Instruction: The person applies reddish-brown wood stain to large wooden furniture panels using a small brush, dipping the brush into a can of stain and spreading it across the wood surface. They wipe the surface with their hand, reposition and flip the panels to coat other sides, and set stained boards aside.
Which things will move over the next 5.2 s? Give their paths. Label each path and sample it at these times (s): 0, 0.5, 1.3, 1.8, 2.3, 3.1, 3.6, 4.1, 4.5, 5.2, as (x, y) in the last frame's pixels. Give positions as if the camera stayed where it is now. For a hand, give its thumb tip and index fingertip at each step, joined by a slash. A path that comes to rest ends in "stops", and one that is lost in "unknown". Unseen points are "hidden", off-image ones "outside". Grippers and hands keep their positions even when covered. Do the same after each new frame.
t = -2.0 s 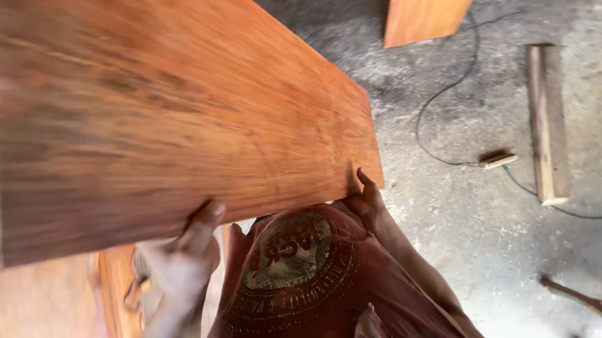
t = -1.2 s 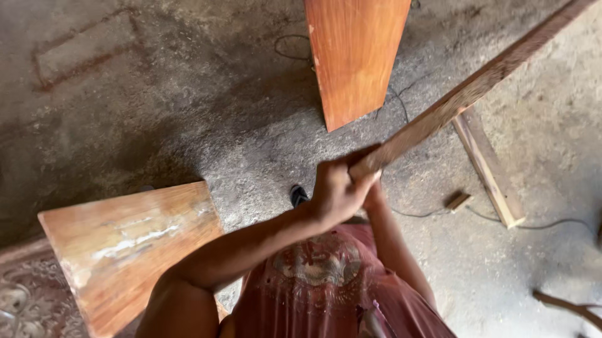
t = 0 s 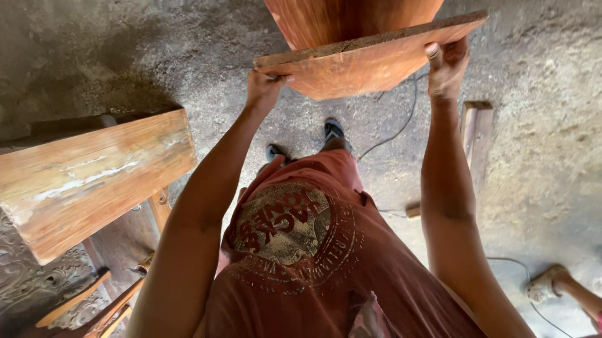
orange-brown wooden panel with dark streaks: (362, 64) (374, 18) stops
left hand: (296, 74)/(291, 61) (291, 99)/(281, 87) (157, 227)/(174, 207) outside outside outside outside outside outside outside
right hand: (430, 44)/(446, 12) (388, 36)/(419, 14) (179, 201)/(157, 188) (159, 287)/(160, 278) outside outside outside outside outside outside

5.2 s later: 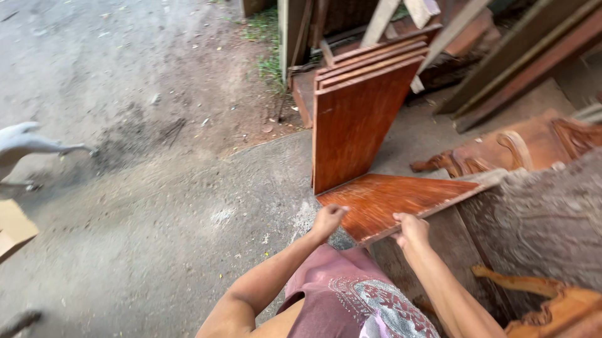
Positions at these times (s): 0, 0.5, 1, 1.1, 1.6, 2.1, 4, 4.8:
reddish wooden panel with chipped end: (390, 200) (407, 241) outside outside outside outside stops
left hand: (349, 207)/(346, 215) (338, 237)/(347, 236) (396, 334)/(405, 323) outside outside outside unknown
right hand: (397, 212)/(399, 211) (475, 299)/(472, 291) outside outside outside outside outside outside

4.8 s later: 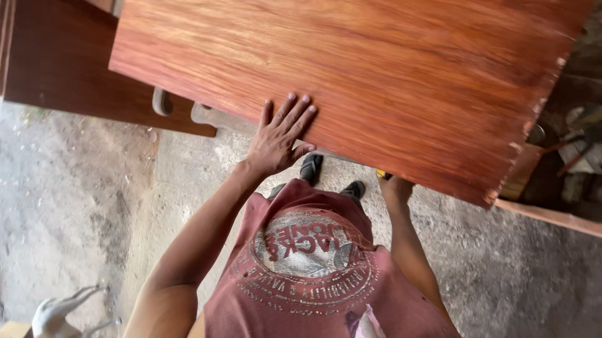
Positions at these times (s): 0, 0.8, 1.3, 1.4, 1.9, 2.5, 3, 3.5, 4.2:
yellow-labelled can of wood stain: (385, 175) (433, 230) (363, 115) (366, 107) (371, 82) (390, 84) (398, 79) (377, 26) (381, 28)
thin dark blade-like stain applicator: hidden (467, 213) (352, 99) (360, 97) (393, 76) (409, 89) (518, 93) (585, 69) (562, 51)
left hand: (315, 147)/(313, 106) (362, 204)/(390, 138) (354, 143)/(354, 78) (356, 134)/(352, 72) (368, 113)/(353, 53) (382, 118)/(377, 49) (390, 113)/(380, 48) (401, 59)/(363, 15) (404, 58)/(369, 11)
right hand: (376, 167)/(399, 146) (417, 259)/(481, 216) (362, 135)/(396, 94) (385, 129)/(405, 94) (410, 102)/(416, 81) (432, 96)/(429, 89) (565, 124)/(567, 109) outside (583, 75)/(573, 57)

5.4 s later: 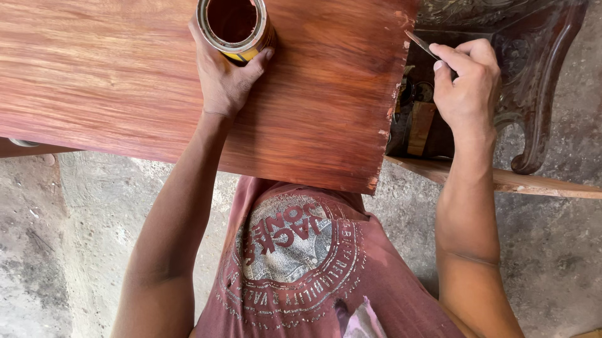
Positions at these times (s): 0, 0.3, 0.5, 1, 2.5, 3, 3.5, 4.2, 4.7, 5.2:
reddish wooden panel with chipped end: (183, 75) (183, 75) (183, 75) (183, 75) (183, 75) (183, 75) (183, 75) (183, 75) (183, 75) (113, 46)
yellow-labelled can of wood stain: (235, 26) (235, 26) (236, 26) (237, 28) (240, 30) (243, 40) (237, 48) (235, 71) (260, 86) (260, 86)
thin dark blade-like stain applicator: (425, 48) (422, 44) (431, 43) (411, 77) (408, 70) (396, 74) (398, 118) (378, 141) (243, 136) (197, 88)
left hand: (271, 54)/(214, 6) (270, 52)/(215, 6) (271, 51)/(216, 7) (271, 51)/(218, 9) (273, 48)/(219, 9) (274, 47)/(228, 18) (270, 46)/(240, 31) (266, 102)/(216, 48) (96, 97)/(51, 77) (7, 94)/outside
right hand: (441, 64)/(435, 51) (446, 61)/(437, 50) (452, 61)/(440, 48) (432, 85)/(425, 75) (429, 83)/(419, 73) (427, 85)/(417, 75) (417, 135)/(411, 121) (391, 151)/(385, 140) (252, 146)/(249, 137) (209, 104)/(198, 90)

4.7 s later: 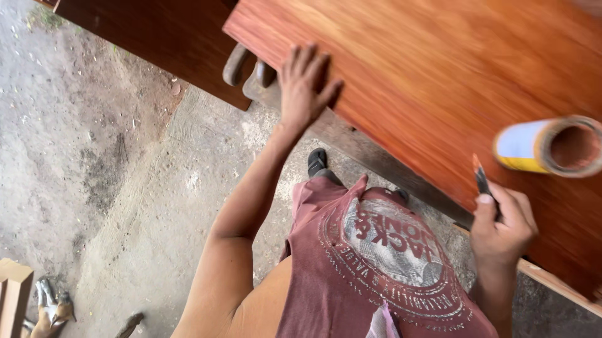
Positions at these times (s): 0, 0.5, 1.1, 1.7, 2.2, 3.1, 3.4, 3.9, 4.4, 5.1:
reddish wooden panel with chipped end: (451, 84) (424, 61) (416, 67) (429, 96) stops
thin dark blade-like stain applicator: (483, 182) (458, 121) (366, 81) (313, 57) (287, 47) (271, 53) (257, 70) (308, 60) (381, 80) (397, 124)
left hand: (340, 82)/(320, 51) (271, 46)/(247, 34) (268, 71)/(250, 39) (259, 71)/(256, 48) (259, 71)/(258, 52) (261, 79)/(264, 57) (250, 65)/(257, 53) (243, 51)/(241, 56) (277, 97)/(284, 76) (290, 90)/(291, 76)
right hand: (489, 196)/(489, 186) (462, 139)/(461, 124) (379, 96)/(374, 85) (322, 78)/(320, 61) (294, 68)/(291, 53) (285, 65)/(280, 52) (271, 80)/(265, 66) (319, 75)/(315, 60) (373, 101)/(373, 87) (416, 148)/(421, 135)

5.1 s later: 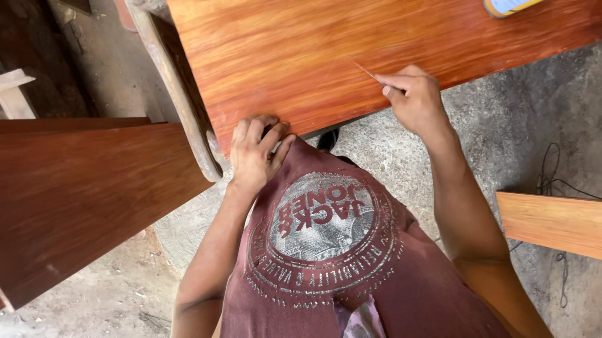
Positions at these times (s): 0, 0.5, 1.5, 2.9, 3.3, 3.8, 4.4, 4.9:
reddish wooden panel with chipped end: (367, 42) (340, 51) (363, 32) (442, 22) (458, 17) stops
thin dark blade-like stain applicator: (371, 74) (414, 54) (526, 57) (512, 77) (537, 69) (486, 68) (515, 82) (567, 61)
left hand: (292, 135)/(285, 125) (291, 138)/(284, 127) (407, 103)/(398, 98) (422, 72)/(409, 87) (419, 74)/(408, 85) (413, 75)/(401, 89) (418, 74)/(404, 90) (411, 75)/(397, 90)
right hand: (402, 76)/(396, 64) (404, 81)/(398, 61) (519, 85)/(526, 66) (505, 100)/(503, 83) (520, 102)/(518, 80) (493, 97)/(491, 80) (519, 102)/(514, 86) (561, 83)/(562, 66)

